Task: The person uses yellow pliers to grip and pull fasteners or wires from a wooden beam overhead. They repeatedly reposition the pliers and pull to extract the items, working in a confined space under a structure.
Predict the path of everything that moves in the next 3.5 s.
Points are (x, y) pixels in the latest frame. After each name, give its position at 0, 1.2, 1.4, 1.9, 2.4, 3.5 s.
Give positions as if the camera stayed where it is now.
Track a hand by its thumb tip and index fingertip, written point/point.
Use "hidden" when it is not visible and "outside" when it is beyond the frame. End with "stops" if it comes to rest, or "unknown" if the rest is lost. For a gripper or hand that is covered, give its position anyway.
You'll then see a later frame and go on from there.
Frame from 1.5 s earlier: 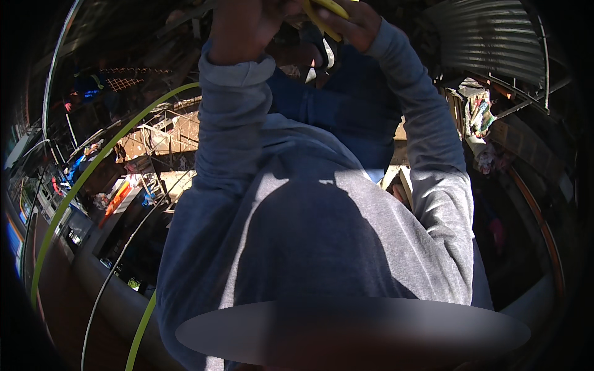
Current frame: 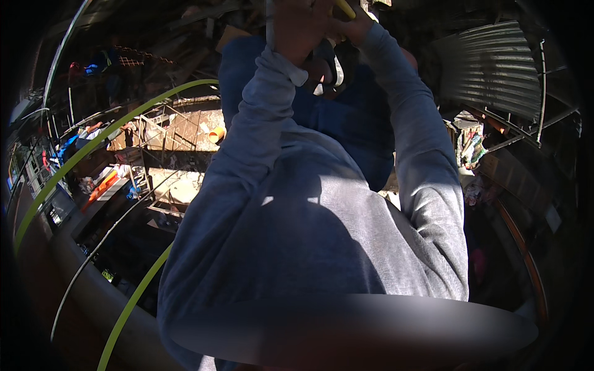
yellow-handled pliers: (343, 7) (432, 82) (428, 71) (411, 30) (443, 71) (445, 62)
left hand: outside/(324, 10) (320, 54)/(322, 53) (322, 53)/(323, 53) (323, 53)/(325, 53) (326, 55)/(327, 55) (337, 55)/(339, 56)
right hand: (322, 23)/(320, 21) (436, 73)/(426, 69) (427, 55)/(418, 53) (412, 28)/(397, 26) (426, 71)/(442, 78) (430, 64)/(443, 70)

